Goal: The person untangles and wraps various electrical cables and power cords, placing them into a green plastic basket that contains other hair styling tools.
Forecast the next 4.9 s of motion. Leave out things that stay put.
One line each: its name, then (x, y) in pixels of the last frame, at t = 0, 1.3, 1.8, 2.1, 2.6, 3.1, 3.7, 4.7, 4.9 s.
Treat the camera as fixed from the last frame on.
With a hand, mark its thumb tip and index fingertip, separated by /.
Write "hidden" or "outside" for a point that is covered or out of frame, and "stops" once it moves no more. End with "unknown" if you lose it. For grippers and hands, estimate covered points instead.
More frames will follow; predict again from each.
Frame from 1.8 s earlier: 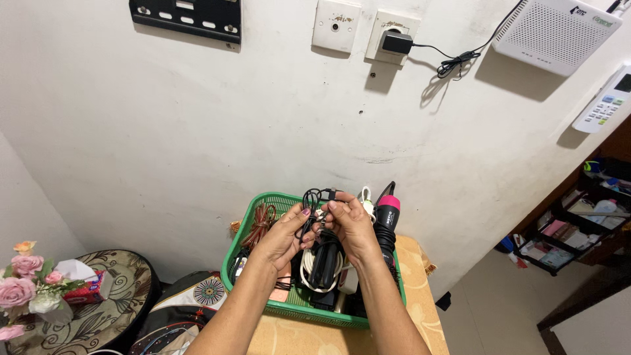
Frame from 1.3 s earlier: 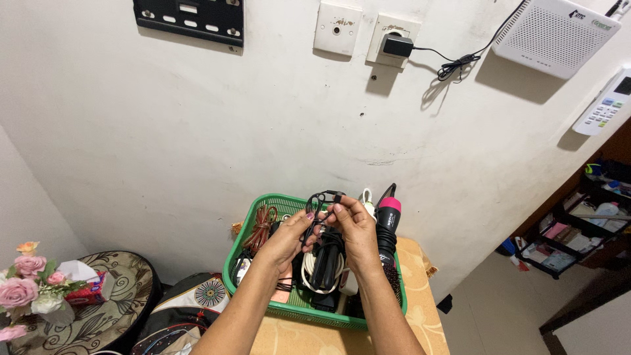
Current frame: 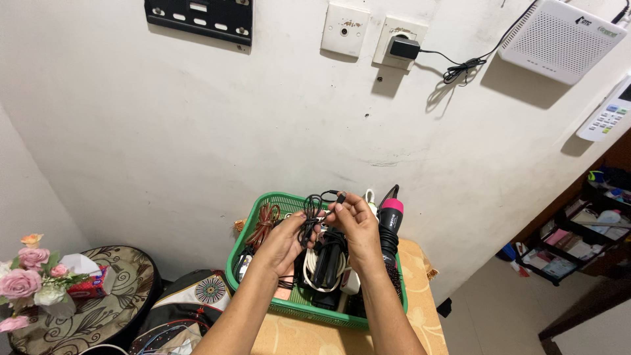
left hand: (306, 214)/(321, 212) (311, 224)/(319, 212) (311, 223)/(308, 209) (311, 220)/(307, 212) (314, 221)/(311, 213) (313, 225)/(307, 211) stops
right hand: (338, 205)/(338, 196) (324, 217)/(326, 211) (321, 215)/(323, 209) (322, 215)/(326, 214) (321, 218)/(326, 214) (315, 216)/(323, 214) (318, 208)/(325, 193) (320, 215)/(320, 210) (321, 214)/(321, 208)

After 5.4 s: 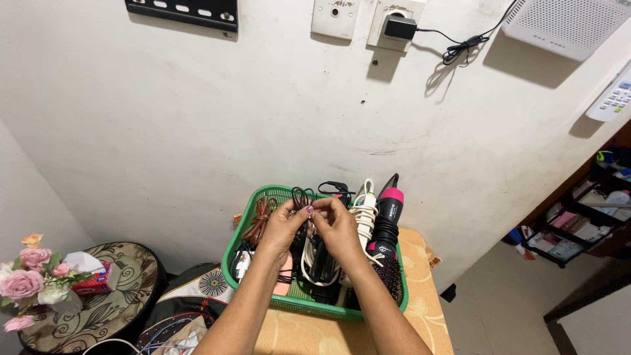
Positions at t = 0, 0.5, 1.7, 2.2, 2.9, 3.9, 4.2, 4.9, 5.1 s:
thin black cable: (301, 207) (300, 205) (290, 210) (275, 237) (273, 264) (278, 266) stops
left hand: (309, 207)/(310, 206) (309, 203)/(306, 203) (289, 218)/(284, 205) (273, 237)/(269, 230) (248, 241)/(256, 237) outside outside outside outside
right hand: (312, 213)/(315, 205) (322, 209)/(321, 203) (315, 193)/(320, 181) (280, 229)/(289, 208) (280, 251)/(277, 237) (132, 299)/(129, 287) (133, 344)/(129, 340) outside (203, 354)/(200, 352)

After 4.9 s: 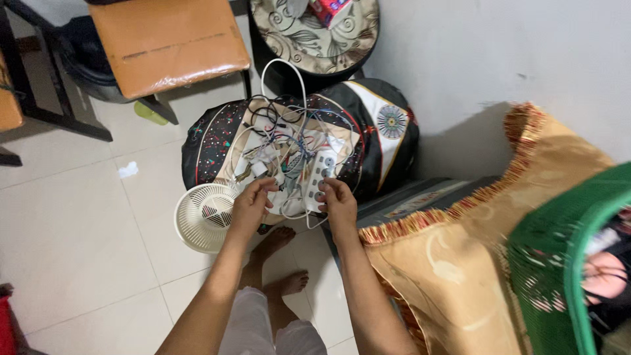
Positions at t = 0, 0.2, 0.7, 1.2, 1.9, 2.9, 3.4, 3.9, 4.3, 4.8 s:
thick white power cord with plug: (279, 173) (279, 173) (274, 194) (278, 184) (322, 107) outside outside (407, 76) (279, 136) (277, 146)
left hand: (265, 190)/(273, 180) (266, 189)/(267, 177) (261, 197)/(246, 194) (273, 198)/(262, 180) (274, 179)/(276, 174) (338, 101)/(347, 106) outside (335, 132)/(344, 140) (252, 170)/(259, 167) (254, 182)/(256, 173)
right hand: (327, 187)/(324, 181) (327, 189)/(325, 184) (303, 177)/(312, 171) (305, 172)/(312, 168) (357, 138)/(354, 130) unknown

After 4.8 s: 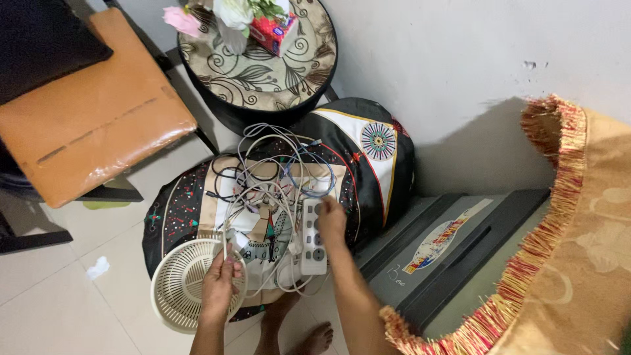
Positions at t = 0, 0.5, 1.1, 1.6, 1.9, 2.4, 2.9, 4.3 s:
thick white power cord with plug: (251, 192) (246, 185) (271, 248) (271, 248) hidden hidden hidden hidden
short blue USB cable: (311, 176) (323, 149) hidden hidden hidden hidden hidden outside
flat pale grey-blue USB cable: (317, 182) (332, 159) hidden hidden hidden hidden hidden hidden
left hand: (231, 262)/(231, 247) (224, 252)/(209, 244) (302, 265)/(257, 210) (548, 325)/(539, 235) outside/(584, 258) unknown
right hand: (323, 202)/(326, 201) (326, 165)/(332, 166) (438, 249)/(432, 235) unknown

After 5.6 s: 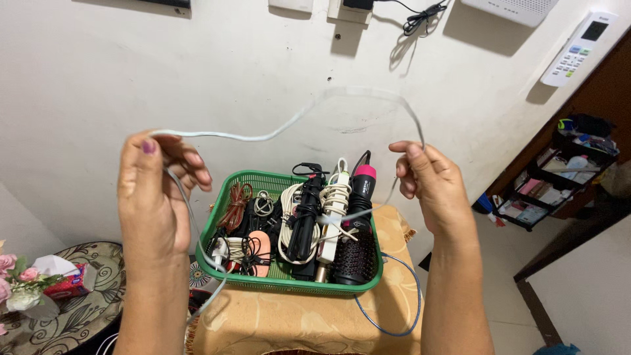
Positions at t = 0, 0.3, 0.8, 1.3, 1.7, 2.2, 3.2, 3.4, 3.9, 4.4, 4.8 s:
flat pale grey-blue USB cable: (286, 126) (330, 193) (273, 149) (284, 148) (284, 178) (275, 176) (296, 201) (302, 202) (282, 193) (288, 199) (292, 180)
left hand: (150, 142)/(172, 148) (202, 179)/(196, 143) (262, 152)/(270, 160) (255, 180)/(267, 190) (275, 201)/(281, 214) (254, 180)/(269, 188) (295, 199)/(302, 196) (287, 212)/(289, 227) (266, 163)/(271, 171) (282, 171)/(302, 171) (276, 194)/(280, 203)
right hand: (413, 147)/(394, 151) (367, 130)/(343, 138) (288, 171)/(296, 177) (311, 167)/(301, 179) (295, 173)/(286, 178) (319, 186)/(311, 195) (302, 189)/(302, 188) (325, 175)/(325, 173) (297, 210)/(299, 205) (290, 191)/(288, 180) (314, 157)/(314, 153)

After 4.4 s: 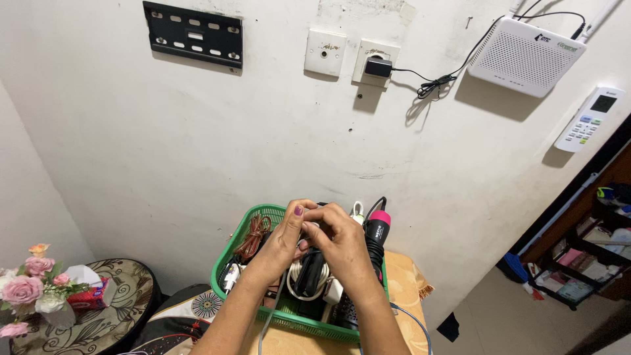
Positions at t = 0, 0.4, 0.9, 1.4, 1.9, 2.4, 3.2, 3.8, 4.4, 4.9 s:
flat pale grey-blue USB cable: (302, 233) (307, 217) (282, 218) (299, 232) (314, 214) (310, 213) (278, 216) (308, 242) (303, 219) (287, 224)
left hand: (299, 208)/(317, 210) (292, 227)/(295, 236) (279, 191)/(282, 198) (298, 211)/(316, 212) (299, 222)/(299, 231) (290, 211)/(300, 215) (275, 201)/(284, 203) (310, 231)/(320, 231) (291, 221)/(296, 214) (280, 198)/(286, 200)
right hand: (304, 226)/(303, 216) (327, 199)/(328, 195) (294, 245)/(293, 239) (303, 219)/(305, 219) (336, 202)/(338, 201) (336, 210)/(339, 210) (307, 239)/(306, 239) (317, 222)/(316, 219) (320, 222)/(323, 221) (293, 242)/(301, 240)

